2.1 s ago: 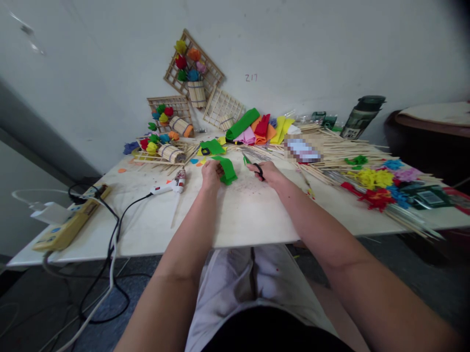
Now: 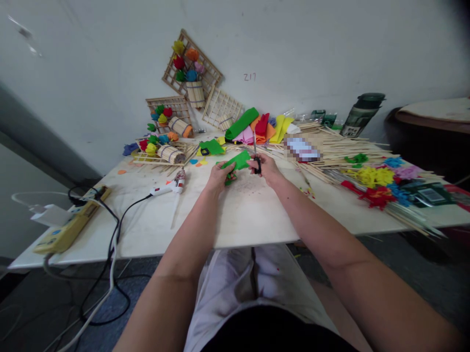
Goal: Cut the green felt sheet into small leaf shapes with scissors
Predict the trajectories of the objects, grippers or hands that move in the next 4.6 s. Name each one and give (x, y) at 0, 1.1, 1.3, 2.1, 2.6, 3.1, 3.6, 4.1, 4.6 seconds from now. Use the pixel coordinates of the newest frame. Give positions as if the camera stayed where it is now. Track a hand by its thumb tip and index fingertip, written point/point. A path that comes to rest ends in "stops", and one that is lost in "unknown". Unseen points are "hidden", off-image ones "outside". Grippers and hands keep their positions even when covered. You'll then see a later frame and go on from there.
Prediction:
black-handled scissors: (256, 158) (247, 169) (247, 170) (247, 169) (248, 166) stops
left hand: (240, 162)/(233, 166) (231, 159)/(224, 160) (233, 159)/(227, 160) (231, 162)/(228, 160) (231, 161)/(227, 161) (226, 160)/(224, 159) stops
right hand: (246, 161)/(250, 159) (241, 168)/(242, 174) (241, 169)/(242, 175) (242, 168)/(242, 174) (240, 166)/(245, 172) stops

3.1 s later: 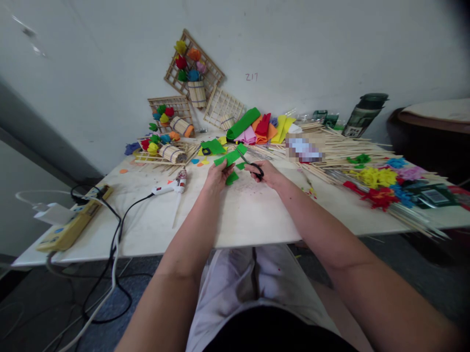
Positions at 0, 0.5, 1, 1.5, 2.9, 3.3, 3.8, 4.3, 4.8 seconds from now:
green felt strip: (234, 156) (235, 155) (237, 155) (237, 155) (237, 164) (236, 164) (238, 165) (231, 165) (225, 157)

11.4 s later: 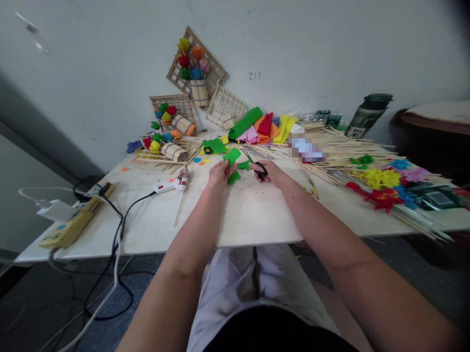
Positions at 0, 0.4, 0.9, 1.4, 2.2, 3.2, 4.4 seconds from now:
green felt strip: (232, 156) (231, 156) (236, 156) (236, 156) (232, 161) (237, 161) (241, 162)
right hand: (248, 164)/(250, 170) (243, 171)/(250, 176) (240, 173)/(249, 177) (241, 172)/(248, 176) (240, 173)/(247, 176) (240, 168)/(248, 173) (240, 167)/(248, 173)

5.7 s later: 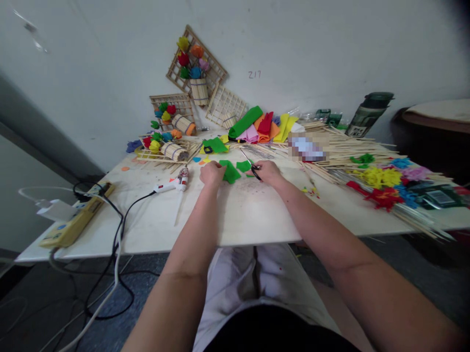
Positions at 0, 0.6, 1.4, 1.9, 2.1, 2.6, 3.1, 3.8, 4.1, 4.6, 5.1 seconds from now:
black-handled scissors: (251, 165) (251, 165) (251, 166) (250, 166) (250, 165) (261, 157) (266, 154) (261, 156) (258, 157) (250, 167) (249, 168)
green felt strip: (230, 172) (233, 172) (235, 172) (232, 172) (232, 172) (246, 168) (250, 161) (249, 163) (239, 153) (229, 151) (235, 154)
left hand: (225, 168)/(221, 169) (230, 171)/(229, 167) (230, 170)/(227, 166) (223, 169)/(222, 166) (221, 164)/(220, 164) (242, 165)/(247, 158) (249, 164)/(249, 158) (250, 165)/(243, 171) (240, 157)/(235, 163) (231, 154)/(225, 160) (236, 158)/(229, 162)
right hand: (245, 172)/(250, 171) (245, 173)/(250, 168) (246, 172)/(250, 168) (245, 172)/(250, 168) (245, 172)/(250, 169) (252, 155)/(256, 157) (256, 159)/(261, 153) unknown

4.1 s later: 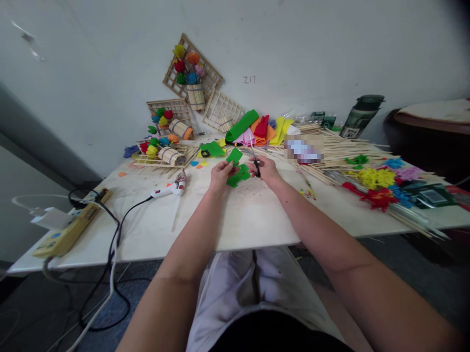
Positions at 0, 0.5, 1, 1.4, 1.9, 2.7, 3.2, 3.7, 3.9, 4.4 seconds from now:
black-handled scissors: (255, 160) (247, 170) (246, 172) (246, 171) (246, 171) (246, 171) (247, 169) (252, 168) stops
green felt strip: (234, 157) (225, 155) (231, 158) (233, 159) (233, 158) (233, 162) (237, 162) (242, 165) stops
left hand: (236, 161)/(231, 167) (228, 158)/(221, 164) (233, 162)/(226, 166) (235, 163)/(227, 167) (234, 163)/(227, 167) (234, 163)/(228, 166) (237, 163)/(231, 166) (222, 170)/(219, 169) (225, 173)/(217, 171) (220, 171)/(219, 173)
right hand: (244, 163)/(249, 162) (240, 174)/(246, 178) (238, 175)/(246, 179) (239, 174)/(246, 178) (241, 174)/(246, 176) (241, 175)/(245, 177) (242, 171)/(246, 175) (243, 168)/(249, 173) stops

